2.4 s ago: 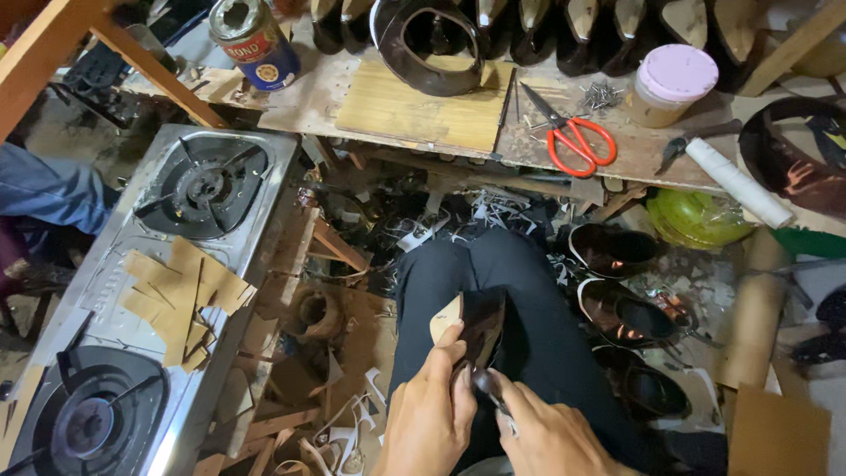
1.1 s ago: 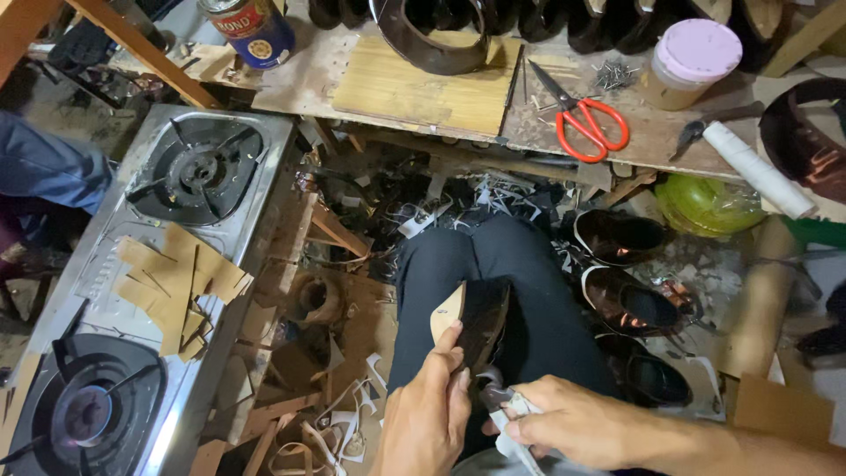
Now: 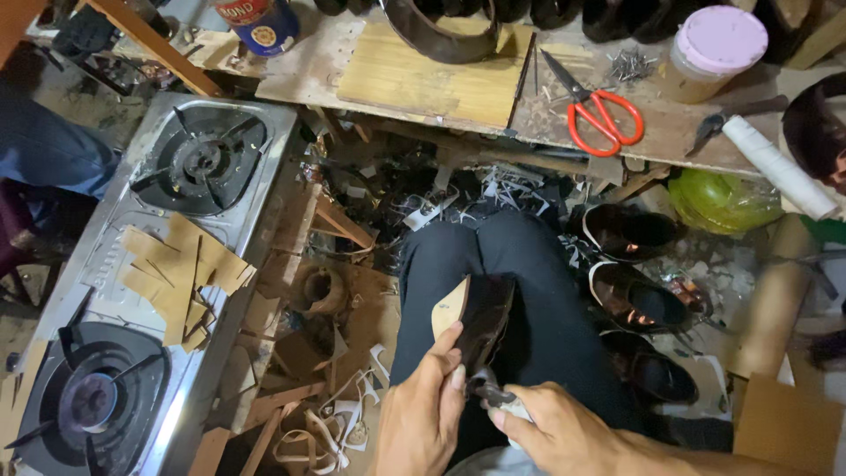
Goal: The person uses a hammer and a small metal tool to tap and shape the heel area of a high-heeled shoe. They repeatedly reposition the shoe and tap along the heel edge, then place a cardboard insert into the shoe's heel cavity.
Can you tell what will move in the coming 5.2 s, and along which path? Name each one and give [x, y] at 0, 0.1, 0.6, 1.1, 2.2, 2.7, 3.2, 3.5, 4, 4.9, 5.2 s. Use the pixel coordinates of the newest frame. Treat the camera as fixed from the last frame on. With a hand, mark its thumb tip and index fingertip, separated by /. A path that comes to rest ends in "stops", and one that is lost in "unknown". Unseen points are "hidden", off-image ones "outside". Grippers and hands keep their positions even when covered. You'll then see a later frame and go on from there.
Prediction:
dark brown shoe on a wooden last: [473, 328] [470, 328] [469, 325] [464, 328] [500, 340] [500, 350] [504, 349] stops
metal pliers with white-wrapped handles: [502, 403] [497, 403] [494, 388] [571, 406] hidden hidden hidden hidden hidden hidden hidden
hammer with white-wrapped handle: [764, 157] [764, 157] [764, 157] [764, 157] [763, 153] [575, 311] [669, 323] [649, 289] [558, 294] [619, 335] [678, 365]
left hand: [458, 375]/[453, 356] [453, 370]/[448, 347] [442, 364]/[437, 342] [424, 331]/[427, 341] [474, 222]/[508, 255] [473, 231]/[508, 266] [468, 228]/[511, 264] [463, 227]/[511, 260] [470, 218]/[514, 257] stops
right hand: [496, 415]/[504, 419] [488, 410]/[504, 419] [495, 401]/[496, 409] [525, 383]/[513, 363] [758, 175]/[776, 137] [570, 352]/[564, 329] [642, 352]/[638, 303] [615, 316]/[601, 271] [564, 335]/[569, 321] [606, 344]/[597, 325] [652, 373]/[646, 346]

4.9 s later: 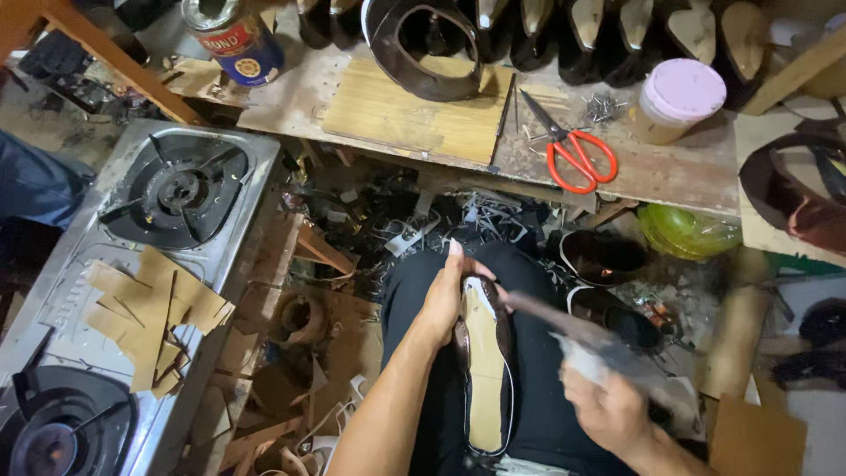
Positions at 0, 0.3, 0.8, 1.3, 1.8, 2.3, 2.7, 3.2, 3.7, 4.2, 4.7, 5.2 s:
dark brown shoe on a wooden last: [484, 366] [484, 366] [488, 367] [489, 364] [517, 399] [541, 396] [510, 382] [486, 371] [512, 353] [475, 356] [458, 379] [475, 391]
hammer with white-wrapped handle: [588, 357] [640, 386] [554, 321] [562, 355] [635, 368] [645, 362] [689, 187] [696, 204] stops
left hand: [451, 246]/[489, 279] [450, 246]/[490, 280] [461, 244]/[495, 277] [463, 245]/[494, 274] [537, 385]/[537, 366] [563, 397]/[556, 374] [530, 371]/[526, 348] [450, 335]/[483, 317] [408, 284]/[457, 244] [406, 283]/[451, 258] [404, 301]/[464, 305] [480, 425]/[456, 317]
right hand: [578, 363]/[569, 345] [621, 391]/[614, 365] [563, 359]/[567, 330] [557, 380]/[567, 345] [640, 419]/[636, 369] [661, 402]/[644, 340] [692, 219]/[698, 183] [557, 358]/[554, 322] [554, 408]/[546, 350] [529, 395]/[519, 354] [525, 468]/[500, 456] [473, 404]/[469, 302]

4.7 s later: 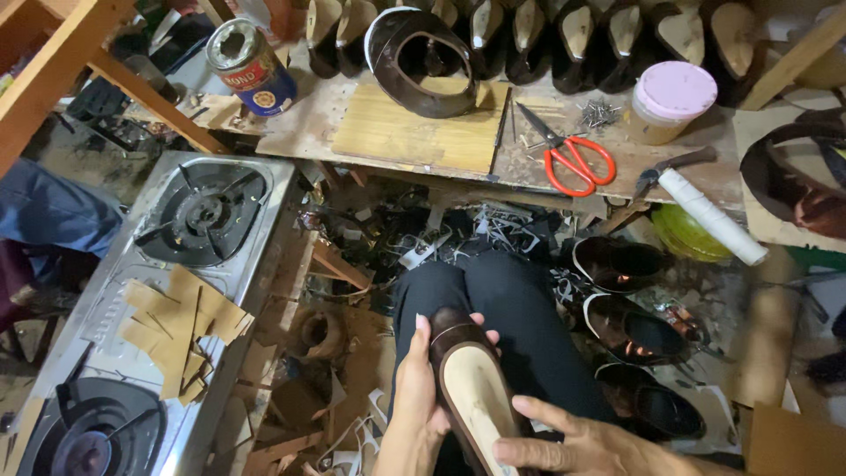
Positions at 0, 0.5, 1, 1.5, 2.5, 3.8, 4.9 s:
dark brown shoe on a wooden last: [476, 394] [492, 405] [501, 407] [512, 405] [511, 404] [504, 405] [480, 381]
left hand: [420, 317]/[479, 319] [498, 439]/[470, 331] [506, 425]/[487, 326] [531, 432]/[489, 319] [528, 413]/[492, 316] [503, 419]/[491, 341] [473, 346]/[447, 296]
right hand: outside/[522, 473] [490, 418]/[483, 315] [536, 364]/[514, 338] [549, 370]/[524, 344] [544, 371]/[524, 335] [507, 415]/[485, 362] [590, 392]/[571, 358]

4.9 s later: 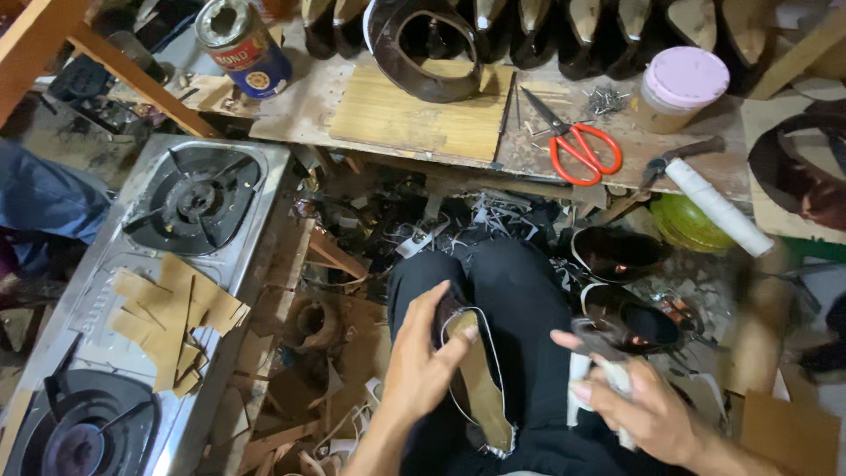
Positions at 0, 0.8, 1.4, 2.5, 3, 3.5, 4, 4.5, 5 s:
dark brown shoe on a wooden last: [476, 370] [505, 368] [495, 381] [511, 378] [511, 369] [514, 368] [514, 376] [517, 377] [528, 397]
metal pliers with white-wrapped handles: [598, 373] [545, 347] [568, 327] [571, 365] [584, 352] [562, 364] [560, 374] [582, 376] [600, 385]
left hand: [469, 335]/[443, 285] [507, 349]/[477, 284] [482, 344]/[459, 290] [508, 361]/[481, 295] [521, 360]/[493, 290] [512, 348]/[493, 292] [502, 352]/[492, 302] [522, 365]/[506, 312] [523, 326]/[528, 335]
right hand: [584, 380]/[565, 346] [544, 363]/[550, 364] [570, 351]/[564, 333] [574, 376]/[573, 386] [571, 358]/[580, 369] [551, 370]/[547, 383] [566, 384]/[544, 379] [574, 373]/[574, 396] [601, 399]/[587, 386]

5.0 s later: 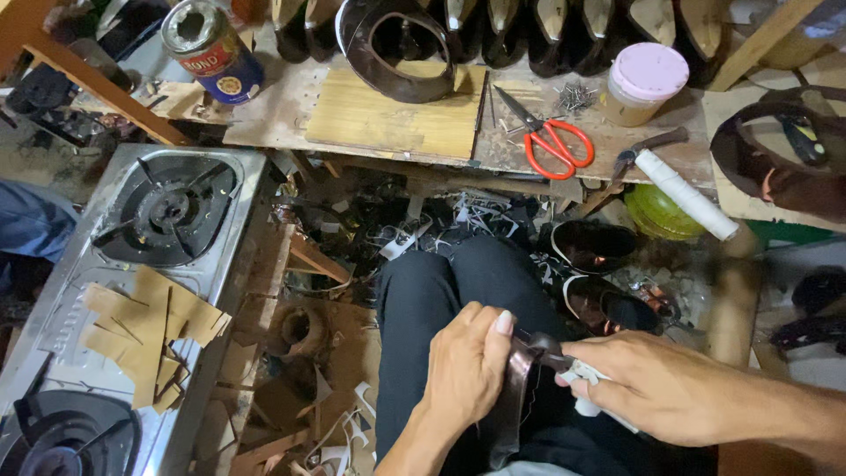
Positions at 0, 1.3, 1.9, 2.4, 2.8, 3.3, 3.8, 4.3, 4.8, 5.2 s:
dark brown shoe on a wooden last: [510, 390] [530, 407] [397, 369] outside outside outside [141, 347] [466, 293] [470, 289] [475, 295]
metal pliers with white-wrapped handles: [579, 374] [627, 409] [574, 366] [528, 325] [536, 319] [530, 318] [537, 344] [520, 363] [501, 326] [498, 330]
left hand: [502, 320]/[508, 329] [515, 430]/[513, 393] [414, 456]/[393, 371] outside [45, 436]/outside outside [151, 441]/[123, 388] [441, 334]/[428, 285] [454, 327]/[457, 282] [460, 331]/[458, 284]
right hand: [580, 388]/[567, 376] [628, 427]/[601, 386] [587, 380]/[555, 351] [528, 336]/[514, 312] [536, 332]/[521, 304] [531, 332]/[518, 305] [529, 358]/[523, 334] [515, 370]/[511, 375] [507, 337]/[496, 312] [510, 349]/[509, 328]

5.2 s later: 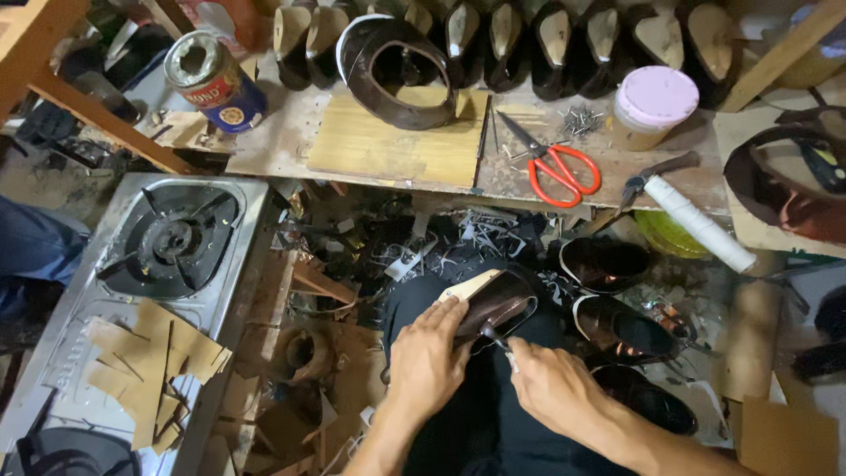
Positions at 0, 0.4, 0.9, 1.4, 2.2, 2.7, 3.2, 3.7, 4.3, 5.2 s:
metal pliers with white-wrapped handles: [504, 346] [525, 351] [544, 337] [546, 330] [518, 324] [489, 356] [491, 359] [511, 352] [501, 335] [485, 381]
left hand: [465, 349]/[461, 301] [480, 320]/[477, 288] [484, 331]/[480, 295] [478, 313]/[473, 279] [459, 316]/[456, 288] [436, 353]/[433, 318] [459, 335]/[456, 304] [464, 329]/[460, 293] [457, 352]/[446, 295] [449, 370]/[458, 305]
right hand: [516, 366]/[515, 345] [528, 356]/[511, 347] [544, 352]/[536, 325] [550, 343]/[545, 321] [517, 337]/[535, 346] [498, 375]/[482, 345] [512, 378]/[500, 344] [516, 363]/[511, 339] [500, 345]/[517, 346] [489, 390]/[477, 384]

